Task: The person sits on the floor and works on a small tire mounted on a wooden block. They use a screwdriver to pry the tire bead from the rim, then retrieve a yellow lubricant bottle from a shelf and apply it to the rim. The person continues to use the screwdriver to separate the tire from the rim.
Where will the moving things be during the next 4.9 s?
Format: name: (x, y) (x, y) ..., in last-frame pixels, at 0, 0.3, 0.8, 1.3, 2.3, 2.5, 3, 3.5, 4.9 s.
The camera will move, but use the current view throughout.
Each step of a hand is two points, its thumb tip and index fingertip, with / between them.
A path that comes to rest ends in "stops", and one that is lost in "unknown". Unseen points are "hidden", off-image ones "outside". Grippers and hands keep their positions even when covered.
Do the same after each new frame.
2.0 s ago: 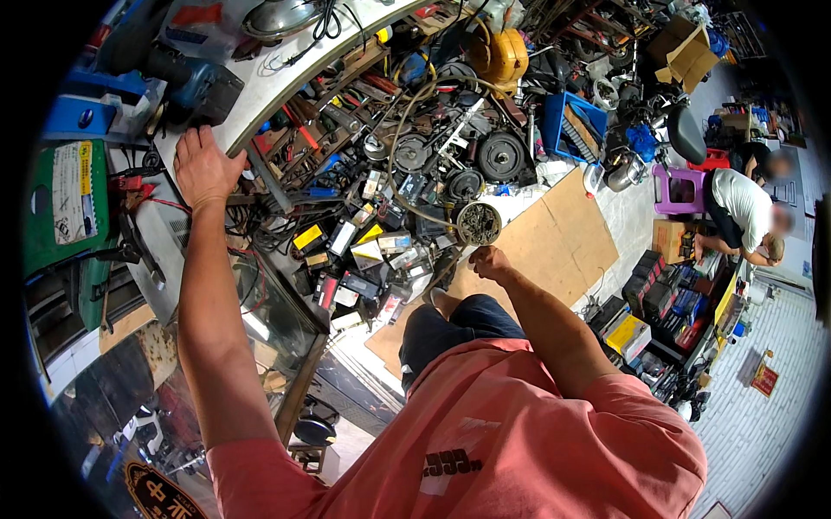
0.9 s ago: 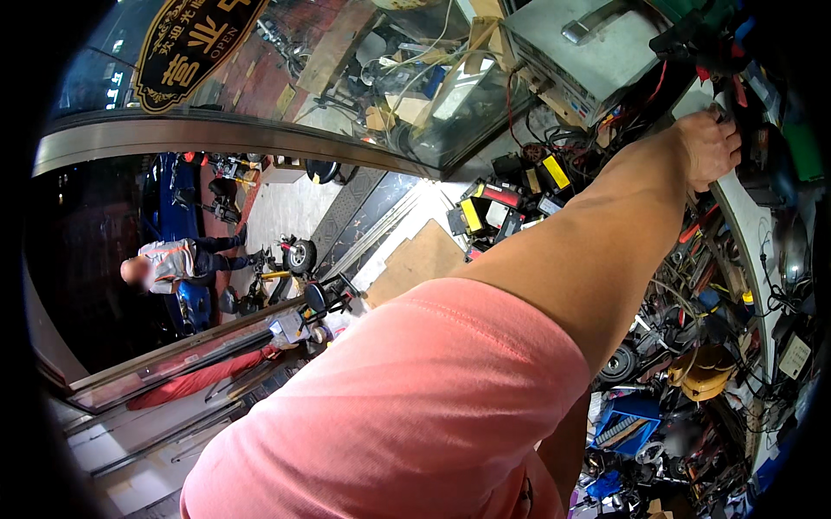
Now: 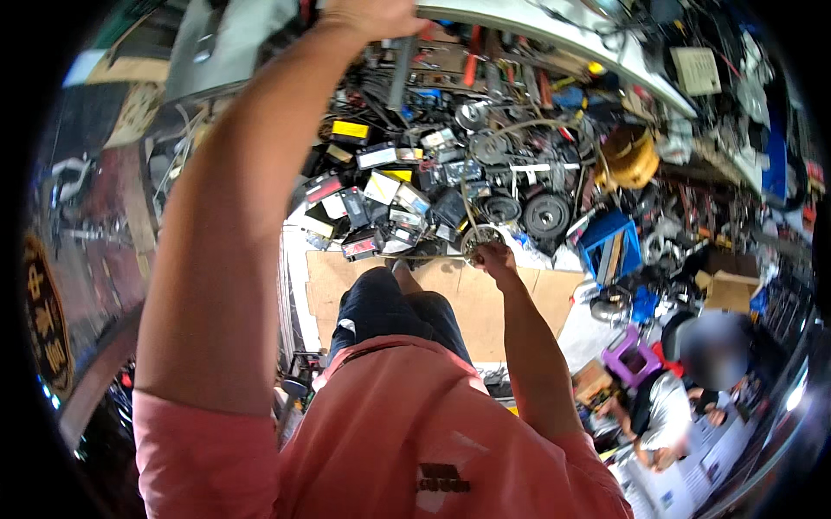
small metal valve core tool: hidden (452, 254) (469, 164) (461, 86) hidden hidden hidden hidden hidden
left hand: (419, 17)/outside (410, 11)/outside (374, 1)/outside outside (383, 5)/outside (365, 9)/outside (367, 13)/outside (377, 15)/outside (377, 15)/outside
right hand: (479, 243)/(476, 250) (455, 245)/(452, 251) (479, 173)/(471, 167) (458, 85)/(457, 86) (525, 42)/(517, 25) (514, 55)/(505, 42) (524, 57)/(512, 42) (526, 46)/(514, 32) (453, 157)/(457, 159)

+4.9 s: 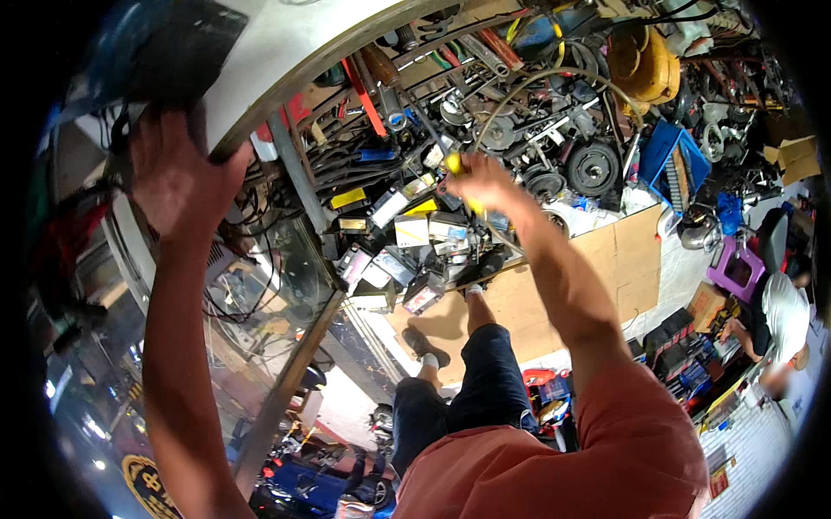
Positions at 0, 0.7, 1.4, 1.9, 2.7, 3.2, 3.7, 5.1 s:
long yellow-handled screwdriver: (452, 161) (514, 389) (420, 442) (395, 454) (296, 436) (288, 425) stops
thin metal tire lever: hidden hidden hidden hidden (295, 437) (284, 430) stops
left hand: (229, 140)/(180, 91) (460, 367)/(449, 341) (395, 428)/(401, 427) (389, 454)/(390, 452) (293, 436)/(294, 434) (281, 429)/(283, 427) stops
right hand: (447, 188)/(456, 183) (513, 404)/(518, 402) (385, 373)/(396, 370) (267, 400)/(274, 400) (255, 417)/(255, 417) (264, 413)/(264, 412) stops

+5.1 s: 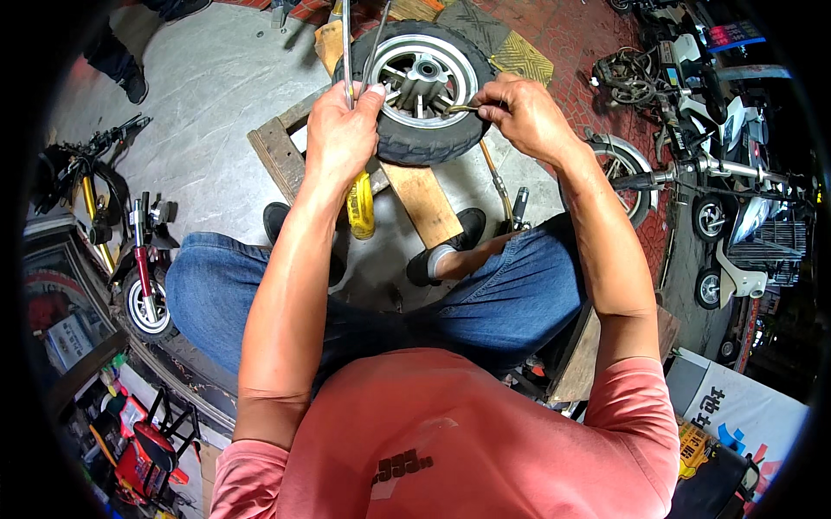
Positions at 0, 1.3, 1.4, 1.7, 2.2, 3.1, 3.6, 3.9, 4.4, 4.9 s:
long yellow-handled screwdriver: (352, 130) (353, 118) (353, 116) (356, 116) (357, 116) (358, 115) (358, 114) (358, 114) (346, 110) (354, 108)
thin metal tire lever: (370, 62) (377, 64) (377, 62) (380, 64) (379, 66) (379, 67) (383, 67) (382, 67) (377, 75) (372, 83)
right hand: (485, 111)/(479, 103) (480, 101)/(479, 98) (480, 101)/(479, 98) (485, 111)/(474, 102) (493, 112)/(479, 96) (499, 105)/(501, 126) (496, 97)/(501, 115) (494, 98)/(497, 113) (471, 94)/(471, 112) (463, 102)/(466, 115)

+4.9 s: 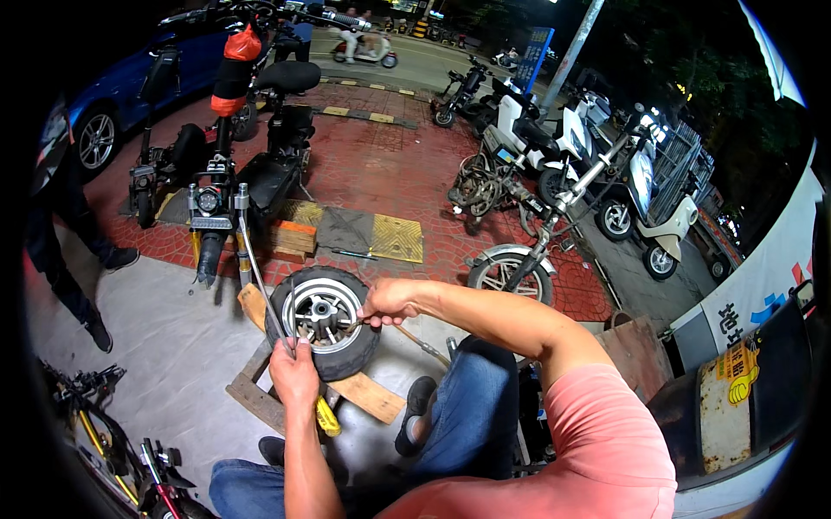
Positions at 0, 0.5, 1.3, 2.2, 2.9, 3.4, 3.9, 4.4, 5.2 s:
long yellow-handled screwdriver: (291, 350) (291, 350) (294, 349) (293, 351) (297, 353) (298, 351) (318, 319) (344, 329) (343, 340)
thin metal tire lever: (293, 328) (296, 327) (297, 325) (297, 320) (298, 321) (301, 319) (326, 314) (353, 308) (350, 311)
small metal valve core tool: (360, 320) (354, 320) (360, 321) (368, 312) (366, 313) (371, 313) (376, 309) (381, 305) (376, 309)
left hand: (302, 341)/(300, 346) (303, 342)/(301, 346) (305, 340)/(301, 344) (305, 336)/(304, 344) (306, 336)/(305, 341) (308, 335)/(305, 340) (333, 332)/(329, 332) (353, 338)/(349, 342) (352, 340)/(348, 340)
right hand: (358, 313)/(364, 321) (371, 321)/(371, 313) (373, 311)/(370, 310) (375, 299)/(387, 314) (378, 295)/(376, 302) (380, 300)/(387, 313) (387, 292)/(387, 298) (386, 293)/(392, 303) (382, 293)/(394, 309)

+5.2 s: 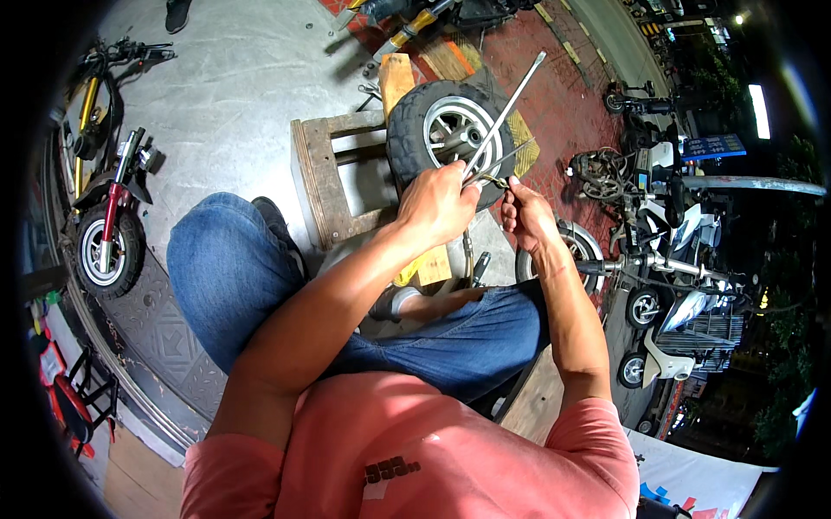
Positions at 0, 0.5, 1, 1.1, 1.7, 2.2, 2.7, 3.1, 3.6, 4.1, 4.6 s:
long yellow-handled screwdriver: (462, 179) (464, 179) (463, 178) (463, 177) (464, 176) (460, 177) (442, 169) (422, 169) (397, 184) (365, 263) (350, 267)
thin metal tire lever: (495, 163) (486, 170) (490, 166) (489, 166) (489, 165) (485, 166) (461, 156) (452, 144) (409, 195) (369, 245) hidden
small metal valve core tool: (497, 182) (502, 180) (502, 180) (502, 180) (503, 179) (509, 180) (598, 285) (538, 398) (543, 397) stops
left hand: (473, 187)/(463, 182) (474, 186)/(465, 181) (474, 185)/(465, 180) (474, 185)/(464, 179) (474, 185)/(464, 179) (473, 184)/(461, 178) (463, 173)/(456, 180) (447, 172)/(443, 178) (416, 186)/(414, 191) (378, 259)/(379, 266) (360, 265)/(369, 272)
right hand: (515, 176)/(512, 197) (516, 181)/(513, 186) (516, 182)/(513, 185) (517, 182)/(513, 185) (520, 182)/(514, 184) (525, 185)/(517, 185) (601, 295)/(594, 292) (547, 403)/(541, 401) (593, 358)/(588, 352) (449, 220)/(485, 192) (395, 280)/(399, 260)

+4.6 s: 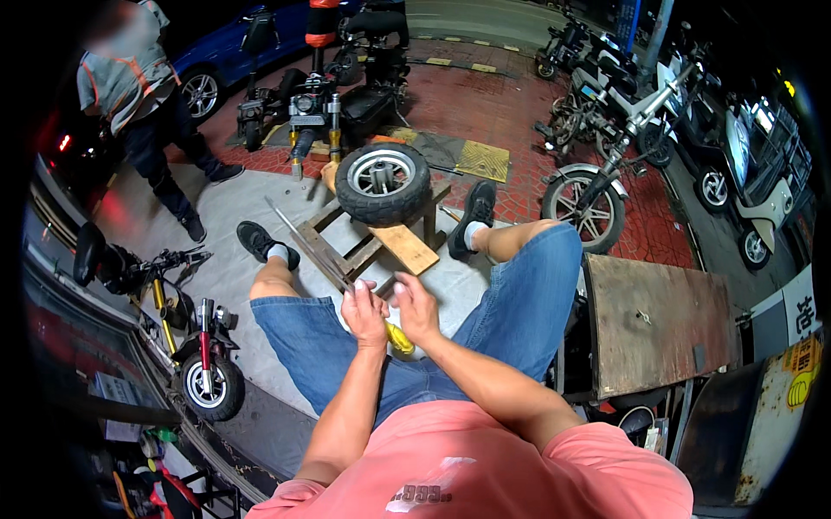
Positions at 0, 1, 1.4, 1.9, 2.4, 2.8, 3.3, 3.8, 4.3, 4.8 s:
small scooter wheel with black tire: (383, 182) (384, 183) (391, 202) (389, 196) (389, 195) (381, 186) stops
long yellow-handled screwdriver: (352, 288) (316, 185) (332, 206) (333, 205) (332, 206) (328, 204) (369, 174) (679, 315) (679, 344) (535, 168)
thin metal tire lever: hidden hidden (341, 192) (339, 187) (338, 188) (336, 184) (366, 156) (662, 228) (600, 249) (600, 249)
left hand: (355, 281)/(370, 288) (332, 171)/(331, 183) (346, 190)/(341, 194) (344, 190)/(341, 196) (346, 192)/(343, 199) (339, 187)/(341, 195) (380, 161)/(389, 165) (364, 132)/(360, 130) (385, 181)/(380, 158) (420, 181)/(404, 155)
right hand: (397, 287)/(397, 275) (447, 155)/(444, 157) (437, 175)/(427, 173) (434, 209)/(438, 191) (428, 213)/(444, 195) (409, 176)/(416, 167) (378, 229)/(381, 216) (654, 343)/(658, 347) (667, 376)/(677, 378) (570, 181)/(580, 171)

